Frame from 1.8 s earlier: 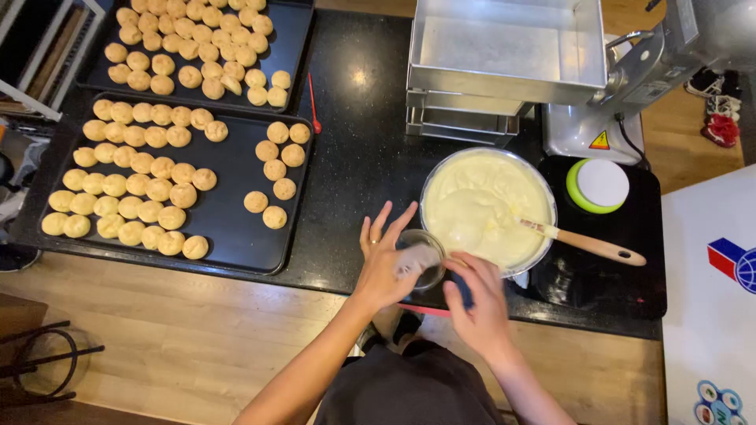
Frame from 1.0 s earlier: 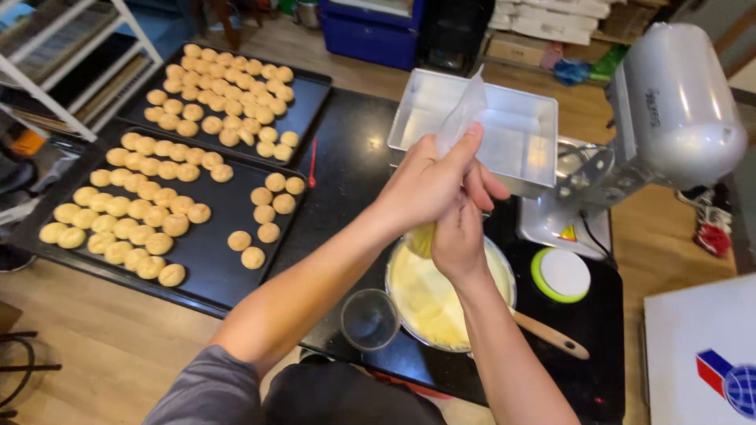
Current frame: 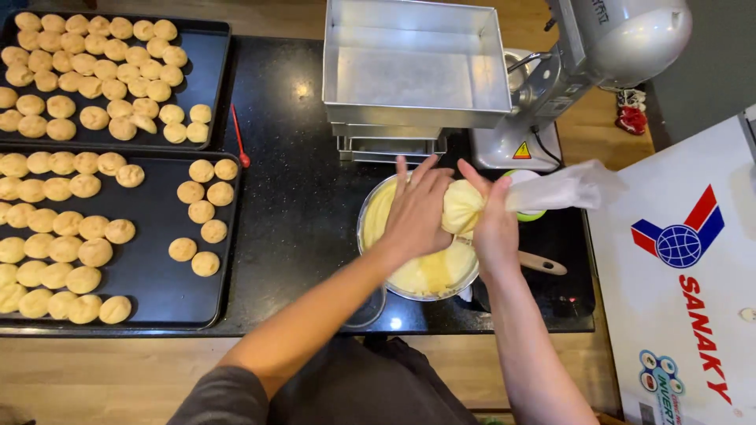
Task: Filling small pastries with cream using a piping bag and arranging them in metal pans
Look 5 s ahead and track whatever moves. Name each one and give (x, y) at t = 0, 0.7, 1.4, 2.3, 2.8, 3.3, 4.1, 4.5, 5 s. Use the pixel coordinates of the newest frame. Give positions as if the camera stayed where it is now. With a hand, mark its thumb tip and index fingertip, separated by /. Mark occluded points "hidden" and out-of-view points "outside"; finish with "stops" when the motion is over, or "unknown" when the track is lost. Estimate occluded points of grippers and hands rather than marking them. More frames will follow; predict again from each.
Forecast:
cream-filled piping bag: (472, 205) (488, 231) (493, 244) (492, 240) (500, 269) (500, 255) (511, 263) (503, 261) (500, 256)
deep rectangular metal pan: (416, 63) (416, 63) (416, 63) (416, 63) (418, 62) (253, 0) (275, 70) (283, 56) (276, 58)
stack of metal pans: (396, 141) (396, 141) (396, 141) (396, 141) (396, 141) (396, 141) (396, 141) (395, 88) (354, 111)
left hand: (443, 225)/(453, 188) (459, 254)/(469, 207) (308, 258)/(308, 255) (261, 199)/(250, 192) (343, 64)/(325, 99) (212, 102)/(233, 128) (288, 123)/(302, 136) (337, 143)/(339, 132) (296, 167)/(299, 155)
right hand: (511, 181)/(465, 161) (547, 214)/(490, 214) (560, 242)/(529, 258) (557, 240)/(523, 253) (569, 274)/(532, 286) (568, 264)/(530, 274) (583, 267)/(541, 284) (568, 261)/(533, 275) (566, 254)/(530, 271)

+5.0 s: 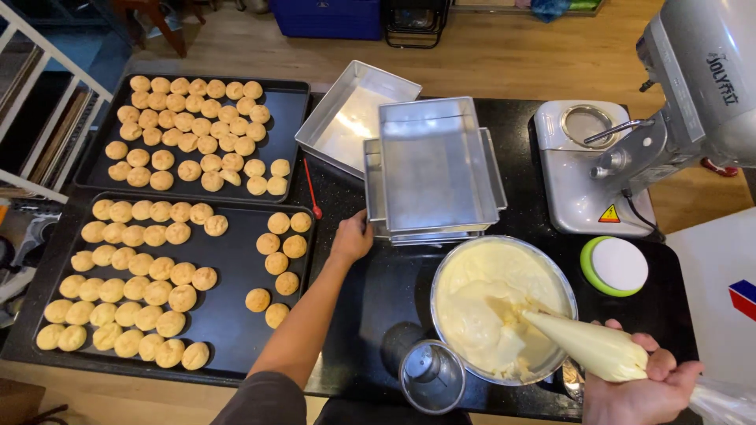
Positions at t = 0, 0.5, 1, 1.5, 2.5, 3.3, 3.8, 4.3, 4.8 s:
cream-filled piping bag: (606, 352) (601, 345) (597, 338) (598, 336) (605, 352) (607, 329) (602, 334) (612, 357) (620, 369)
stack of metal pans: (432, 172) (401, 190) (362, 212) (358, 216) (350, 230) (366, 229) stops
small round golden pastry: (278, 315) (278, 315) (278, 315) (278, 315) (278, 315) (278, 315) (282, 318) (282, 306) (480, 321)
left hand: (370, 224)/(372, 210) (343, 248)/(342, 235) (308, 263)/(307, 252) (358, 271)/(362, 286) (310, 272)/(311, 265) (273, 300)/(271, 297) (285, 321)/(276, 310) (274, 313)/(261, 304) (467, 322)/(473, 300)
right hand: (696, 363)/(650, 380) (695, 360)/(645, 374) (686, 352)/(642, 367) (687, 352)/(644, 366) (696, 368)/(653, 382) (657, 333)/(636, 329) (655, 339)/(640, 344) (704, 370)/(664, 395) (722, 368)/(682, 413)

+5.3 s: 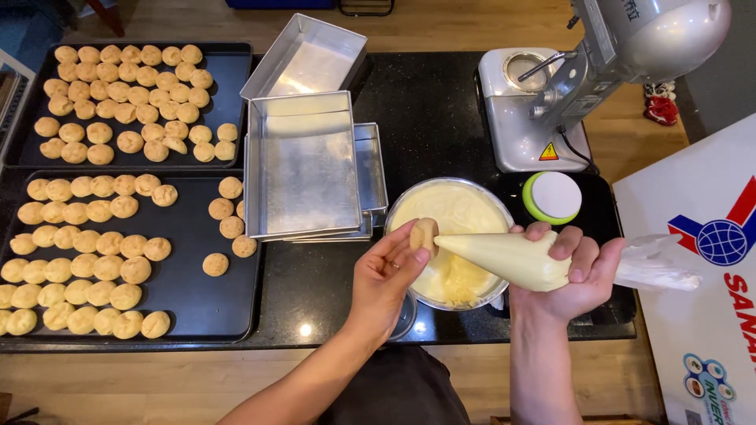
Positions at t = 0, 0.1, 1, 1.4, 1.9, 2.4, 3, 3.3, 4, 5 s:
cream-filled piping bag: (526, 260) (526, 259) (522, 258) (521, 260) (519, 262) (522, 264) (530, 271) (531, 274) (580, 281) (570, 292)
small round golden pastry: (423, 237) (425, 237) (431, 238) (431, 240) (430, 243) (436, 243) (450, 248) (454, 250) (471, 274) (507, 293)
left hand: (425, 256)/(416, 223) (428, 255)/(418, 222) (436, 257)/(423, 222) (436, 259)/(423, 224) (435, 261)/(417, 226) (440, 264)/(422, 228) (454, 268)/(437, 233) (455, 267)/(440, 233) (466, 290)/(467, 262) (482, 310)/(498, 289)
right hand: (619, 241)/(570, 282) (616, 236)/(570, 280) (607, 229)/(568, 273) (603, 227)/(568, 272) (601, 235)/(565, 272) (605, 241)/(569, 275) (609, 251)/(577, 281) (607, 260)/(577, 286) (669, 274)/(631, 301) (652, 281)/(619, 308)

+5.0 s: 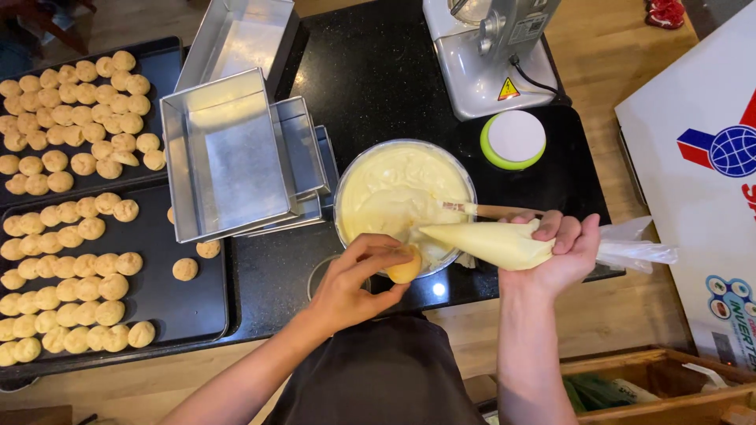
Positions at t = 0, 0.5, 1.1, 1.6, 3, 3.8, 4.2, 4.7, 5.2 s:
cream-filled piping bag: (510, 244) (492, 243) (492, 280) (508, 248) (514, 279) (478, 257) (494, 275) (488, 261) (486, 258)
small round golden pastry: (404, 263) (400, 251) (315, 220) (359, 219) (384, 242) (380, 240) (290, 213) (268, 202) (272, 204)
left hand: (406, 280)/(413, 257) (392, 265)/(401, 254) (323, 240)/(305, 213) (365, 242)/(347, 211) (392, 262)/(383, 237) (382, 258)/(369, 226) (287, 231)/(277, 202) (250, 211)/(261, 197) (250, 204)/(260, 196)
right hand: (595, 218)/(560, 254) (583, 212)/(543, 254) (552, 272)/(508, 292) (607, 246)/(546, 272) (592, 281)/(543, 299) (559, 254)/(511, 278) (563, 265)/(520, 288) (561, 246)/(517, 273) (560, 241)/(519, 269)

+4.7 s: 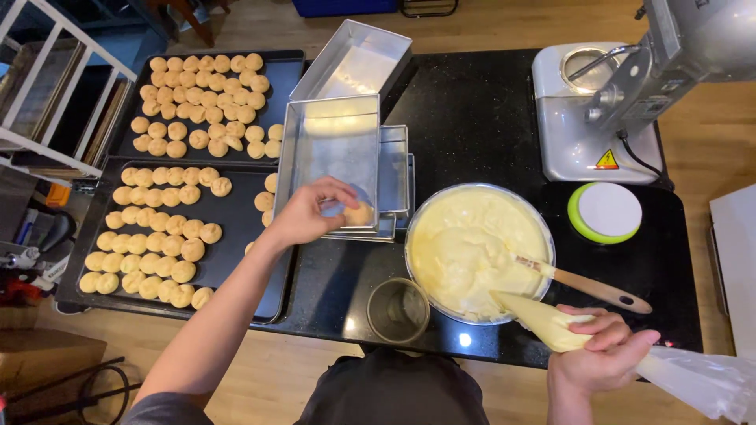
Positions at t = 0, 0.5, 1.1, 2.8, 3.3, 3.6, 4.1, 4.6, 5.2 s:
cream-filled piping bag: (563, 329) (562, 326) (561, 319) hidden (561, 286) (553, 291) stops
small round golden pastry: (252, 249) (252, 249) (252, 249) (286, 232) (368, 240) (429, 244) (437, 243) (440, 246) (442, 249)
left hand: (343, 218)/(357, 208) (346, 212)/(355, 206) (339, 231)/(344, 204) (280, 229)/(274, 226) (352, 247)/(351, 221) (415, 250)/(424, 217) (432, 268)/(430, 222) (436, 270)/(434, 225) (439, 272)/(436, 226)

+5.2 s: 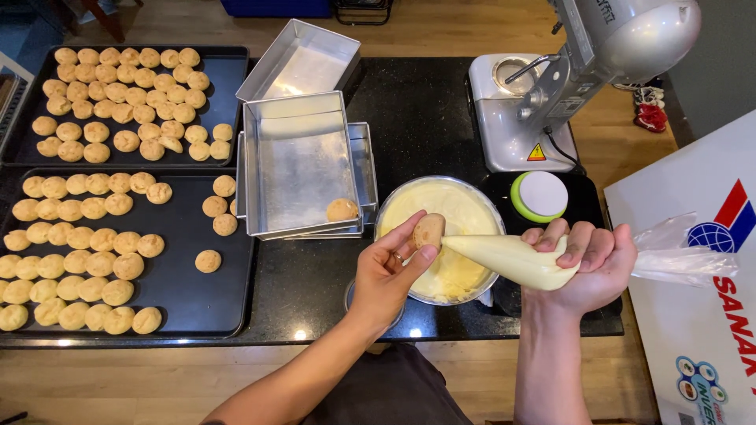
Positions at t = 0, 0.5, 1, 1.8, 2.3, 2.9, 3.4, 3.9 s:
cream-filled piping bag: (533, 261) (534, 261) (535, 264) (533, 270) (533, 273) (523, 268) (563, 285) (556, 279)
small round golden pastry: (429, 233) (430, 234) (433, 235) (444, 240) (447, 244) (436, 243) (433, 244) (316, 219)
left hand: (432, 253)/(422, 212) (434, 253)/(424, 214) (437, 255)/(426, 215) (449, 258)/(435, 221) (452, 262)/(438, 225) (442, 257)/(432, 228) (434, 263)/(435, 227) (321, 215)/(319, 212)
right hand: (618, 228)/(585, 272) (620, 229)/(584, 274) (618, 231)/(585, 274) (609, 243)/(580, 277) (604, 246)/(578, 279) (599, 253)/(574, 276) (642, 278)/(617, 300) (625, 267)/(602, 294)

